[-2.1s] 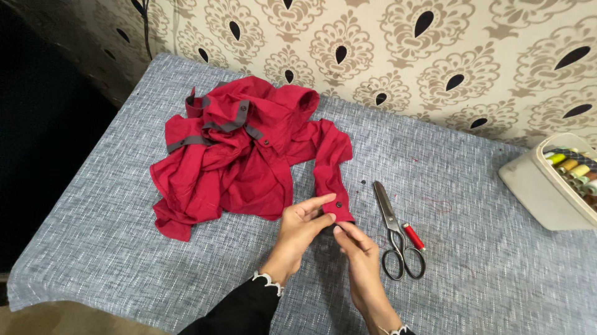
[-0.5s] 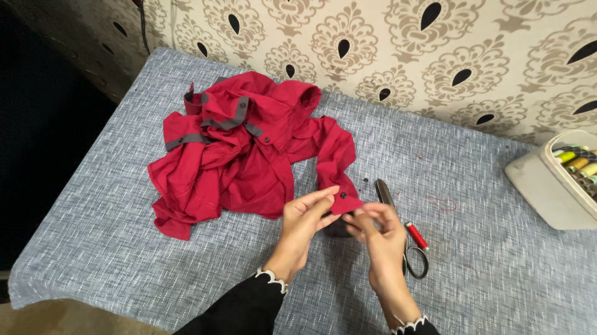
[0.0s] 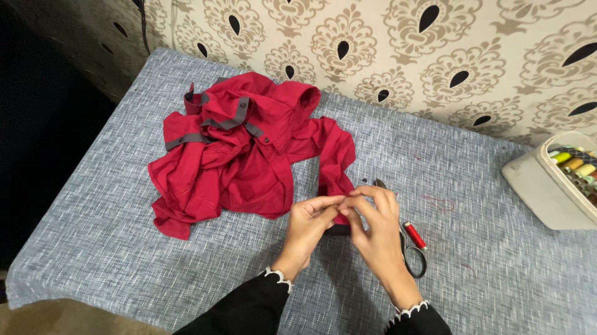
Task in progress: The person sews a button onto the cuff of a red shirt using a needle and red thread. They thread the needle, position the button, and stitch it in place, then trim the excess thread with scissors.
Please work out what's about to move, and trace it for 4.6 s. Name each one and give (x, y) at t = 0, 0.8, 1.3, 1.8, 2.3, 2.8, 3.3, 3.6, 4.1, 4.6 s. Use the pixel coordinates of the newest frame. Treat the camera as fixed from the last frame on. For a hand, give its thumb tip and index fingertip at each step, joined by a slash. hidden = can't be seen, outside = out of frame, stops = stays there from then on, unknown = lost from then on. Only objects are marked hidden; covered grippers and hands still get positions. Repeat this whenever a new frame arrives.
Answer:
needle with red thread: (342, 201) (447, 208) (446, 205) (417, 200) (387, 195) (354, 190) (332, 186) (324, 186) (321, 196) (322, 195)
small black button: (365, 180) (365, 180) (365, 180) (365, 180) (363, 177) (335, 192) (311, 194) (301, 191) stops
left hand: (338, 207)/(344, 197) (299, 190)/(304, 182) (304, 192)/(308, 183) (325, 201)/(330, 184) (314, 196)/(318, 189) (332, 196)/(337, 194) (312, 192)/(317, 193) (305, 190)/(311, 191) (306, 189)/(314, 193) (309, 190)/(317, 194)
right hand: (346, 210)/(345, 204) (455, 203)/(456, 205) (444, 204)/(448, 198) (369, 178)/(371, 174) (363, 180)/(366, 179) (341, 196)/(340, 194) (324, 198)/(319, 196) (328, 199)/(326, 189) (326, 203)/(322, 194) (327, 200)/(323, 193)

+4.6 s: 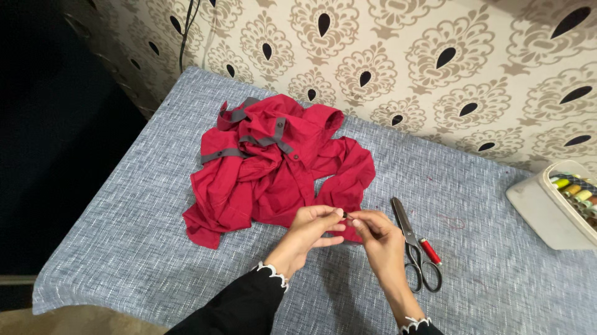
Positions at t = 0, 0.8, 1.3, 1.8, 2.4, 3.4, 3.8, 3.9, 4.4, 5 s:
needle with red thread: (350, 217) (344, 215) (359, 208) (448, 211) (454, 217) (339, 217) (357, 208) (355, 205) (358, 203) (363, 201)
left hand: (339, 212)/(344, 216) (340, 213)/(344, 215) (333, 212)/(331, 214) (321, 210)/(317, 211) (317, 215)/(310, 211) (330, 224)/(335, 217) (333, 225)/(336, 216) (332, 224)/(337, 218) (332, 220)/(339, 217) (328, 219)/(334, 217)
right hand: (355, 222)/(351, 215) (348, 219)/(348, 209) (366, 206)/(364, 205) (455, 209)/(451, 209) (466, 219)/(460, 219) (350, 231)/(344, 214) (360, 227)/(352, 214) (360, 225)/(351, 214) (347, 230)/(348, 217) (346, 228)/(349, 214)

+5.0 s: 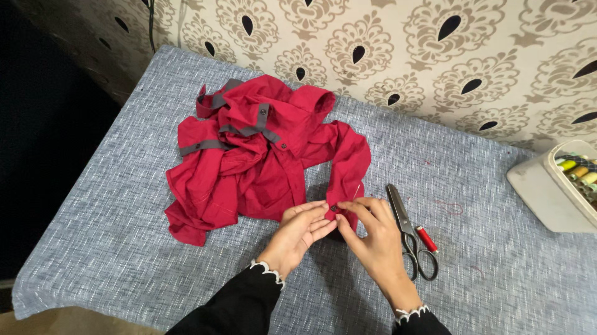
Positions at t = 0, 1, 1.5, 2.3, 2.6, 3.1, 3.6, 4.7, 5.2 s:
needle with red thread: (357, 190) (352, 200) (350, 205) (342, 205) (342, 204) (344, 203) (336, 204) hidden hidden
small black button: (334, 208) (334, 205) (334, 204) (334, 204) (334, 204) (337, 203) hidden (355, 189) (362, 189)
left hand: (320, 207)/(327, 204) (325, 206)/(331, 203) (327, 205)/(334, 203) (326, 204)/(335, 203) (326, 204)/(334, 203) (327, 206)/(332, 199) (328, 207)/(333, 197) (346, 183)/(353, 180) (353, 183)/(361, 182)
right hand: (339, 219)/(343, 204) (355, 211)/(348, 199) (359, 205)/(353, 193) (354, 204)/(348, 195) (352, 205)/(346, 195) (353, 204)/(348, 194) (342, 209)/(340, 194) (362, 204)/(358, 192) (360, 203)/(361, 188)

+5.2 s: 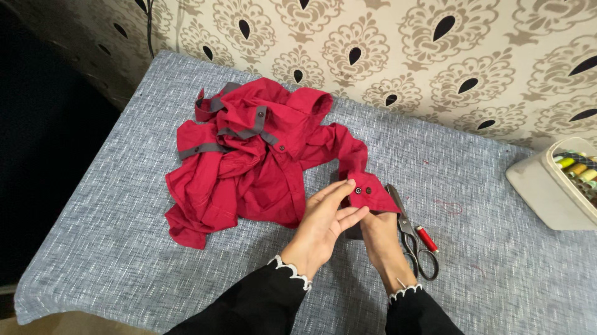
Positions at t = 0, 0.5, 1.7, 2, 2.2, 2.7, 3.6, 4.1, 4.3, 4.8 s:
needle with red thread: hidden (370, 225) (442, 236) (443, 239) (443, 231) hidden hidden hidden hidden hidden
small black button: (358, 190) (341, 174) (337, 173) (333, 173) (352, 180) (364, 178) (366, 198) stops
left hand: (349, 184)/(358, 183) (332, 168)/(339, 165) (327, 167)/(336, 164) (323, 166)/(332, 164) (344, 171)/(353, 174) (357, 177)/(353, 169) (363, 204)/(367, 189) stops
right hand: (358, 204)/(358, 189) (379, 217)/(376, 214) (447, 235)/(451, 226) (458, 232)/(458, 225) (452, 226)/(457, 212) (379, 235)/(366, 224) (367, 215)/(366, 202) (369, 215)/(371, 201) stops

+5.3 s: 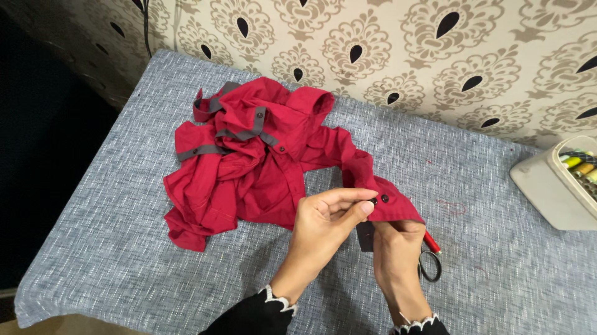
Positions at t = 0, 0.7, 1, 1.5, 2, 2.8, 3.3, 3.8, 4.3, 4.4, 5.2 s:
needle with red thread: hidden hidden hidden hidden hidden hidden (358, 189) (366, 197) (424, 179) (427, 180) (484, 204)
small black button: (373, 201) (371, 199) (371, 199) (372, 199) (369, 198) (369, 197) (357, 190) hidden hidden hidden hidden
left hand: (369, 206)/(375, 192) (367, 205)/(372, 192) (366, 203)/(373, 190) (368, 205)/(373, 191) (365, 203)/(369, 189) (365, 202)/(370, 189) (354, 195)/(357, 183) (364, 200)/(367, 193) (337, 192)/(342, 186) (328, 187)/(331, 182) (307, 194)/(301, 181)
right hand: (373, 211)/(376, 196) (374, 213)/(375, 199) (374, 210)/(374, 198) (373, 212)/(375, 196) (370, 211)/(372, 196) (371, 216)/(373, 200) (366, 216)/(361, 207) (374, 200)/(376, 193) (422, 176)/(424, 171) (432, 177)/(438, 166) (498, 191)/(501, 185)

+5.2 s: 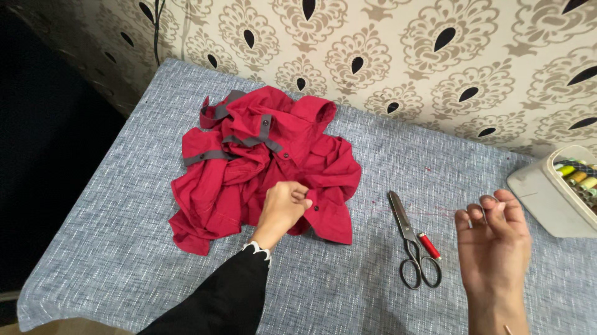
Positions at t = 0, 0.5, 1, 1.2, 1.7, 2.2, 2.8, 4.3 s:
needle with red thread: (484, 214) (488, 215) (406, 211) (378, 209) (338, 218) (339, 217) (336, 208) (367, 213)
small black button: hidden hidden (302, 206) (316, 206) (332, 208) (334, 210) hidden (353, 180)
left hand: (310, 201)/(305, 188) (301, 191)/(297, 177) (296, 208)/(295, 204) (304, 206)/(306, 207) (322, 203)/(328, 204) (325, 204)/(332, 204) (328, 203)/(332, 201) (342, 173)/(350, 175)
right hand: (498, 202)/(501, 196) (493, 207)/(498, 207) (430, 202)/(425, 189) (382, 214)/(376, 205) (348, 229)/(340, 215) (351, 229)/(341, 215) (346, 221)/(345, 214) (376, 216)/(369, 215)

